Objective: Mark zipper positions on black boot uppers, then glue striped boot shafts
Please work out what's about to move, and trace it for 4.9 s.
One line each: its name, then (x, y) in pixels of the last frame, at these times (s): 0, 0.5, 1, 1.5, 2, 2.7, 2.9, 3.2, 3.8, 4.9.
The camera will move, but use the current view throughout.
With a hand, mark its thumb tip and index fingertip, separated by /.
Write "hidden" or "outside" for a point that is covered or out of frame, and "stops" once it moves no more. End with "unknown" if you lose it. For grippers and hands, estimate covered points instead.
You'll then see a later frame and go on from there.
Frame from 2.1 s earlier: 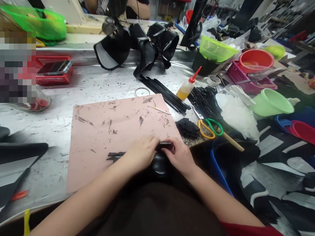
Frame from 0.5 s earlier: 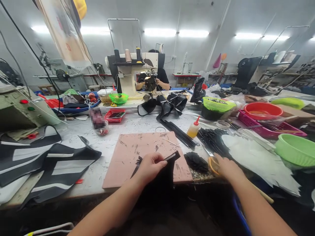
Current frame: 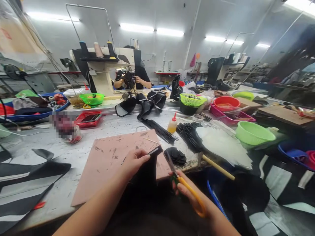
black leather boot upper: (147, 172) (155, 167) (160, 166) (166, 169) (165, 169) (166, 180) (166, 183) (165, 186) (147, 193) (140, 209)
orange and green handled scissors: (181, 182) (178, 182) (182, 180) (187, 177) (185, 172) (194, 153) (191, 146) (194, 152) stops
small black patch: hidden hidden hidden hidden hidden (164, 152) (164, 152) (163, 153) (160, 165) (159, 166)
left hand: (150, 157)/(148, 160) (159, 152)/(155, 154) (165, 150)/(161, 153) (173, 152)/(170, 154) (173, 150)/(169, 153) (176, 164)/(177, 166) (174, 166)/(175, 168) (179, 173)/(179, 176) (165, 182)/(168, 182) (145, 193)/(149, 193)
right hand: (178, 183)/(170, 173) (177, 182)/(166, 176) (181, 181)/(170, 175) (186, 177)/(174, 170) (182, 167)/(175, 169) (193, 152)/(195, 149) (192, 145)/(191, 143) (167, 151)/(165, 148) (161, 158)/(160, 158) (160, 164)/(160, 164)

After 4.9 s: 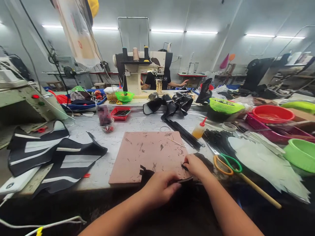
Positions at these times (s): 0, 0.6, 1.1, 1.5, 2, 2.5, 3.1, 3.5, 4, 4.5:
black leather boot upper: (172, 198) (171, 182) (176, 189) (175, 189) (176, 191) (176, 192) (158, 192) (145, 106) (151, 154) (148, 151)
small black patch: (185, 165) (202, 152) (180, 167) hidden hidden hidden hidden hidden hidden hidden
left hand: (178, 185)/(180, 186) (175, 167)/(175, 170) (177, 170)/(182, 169) (174, 170)/(180, 170) (178, 171)/(181, 173) (175, 179)/(176, 182) (130, 192)/(135, 185) (104, 117)/(105, 118) (138, 173)/(137, 176) (138, 173)/(133, 176)
right hand: (185, 164)/(185, 163) (202, 153)/(201, 154) (182, 165)/(179, 168) (180, 166)/(177, 168) (178, 167)/(179, 169) (192, 193)/(191, 190) (183, 188)/(188, 191) (151, 118)/(153, 117) (163, 167)/(164, 164) (135, 164)/(137, 165)

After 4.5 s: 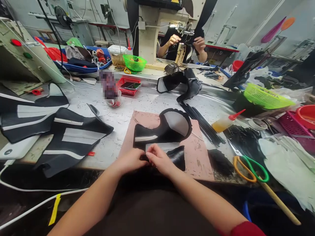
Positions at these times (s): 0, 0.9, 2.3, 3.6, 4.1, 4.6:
black leather boot upper: (162, 139) (163, 154) (167, 157) (166, 156) (165, 152) (163, 150)
left hand: (147, 161)/(141, 163) (140, 180)/(142, 175) (139, 181)/(145, 174) (151, 179)/(153, 169) (153, 177)/(156, 167) (163, 179)/(164, 164)

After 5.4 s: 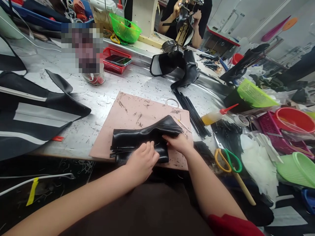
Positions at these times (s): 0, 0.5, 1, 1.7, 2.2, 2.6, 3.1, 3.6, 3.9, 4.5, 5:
black leather boot upper: (145, 139) (145, 137) (146, 135) (146, 136) (146, 137) (151, 135) stops
thin white and yellow marking pen: (184, 126) (184, 126) (183, 128) (182, 131) (154, 148) (150, 147) (145, 149) (144, 150) (144, 151) (144, 150) (150, 148)
left hand: (152, 167)/(153, 153) (158, 167)/(159, 149) (160, 166)/(159, 149) (155, 169)/(156, 152) (129, 169)/(138, 161) stops
right hand: (163, 135)/(163, 135) (162, 134)/(162, 128) (167, 136)/(166, 123) (186, 134)/(187, 129) (146, 146)/(141, 149) (140, 145)/(141, 150) (138, 147)/(139, 152) (138, 147)/(139, 154) (138, 149)/(140, 155) (138, 148)/(140, 155) (143, 145)/(143, 151)

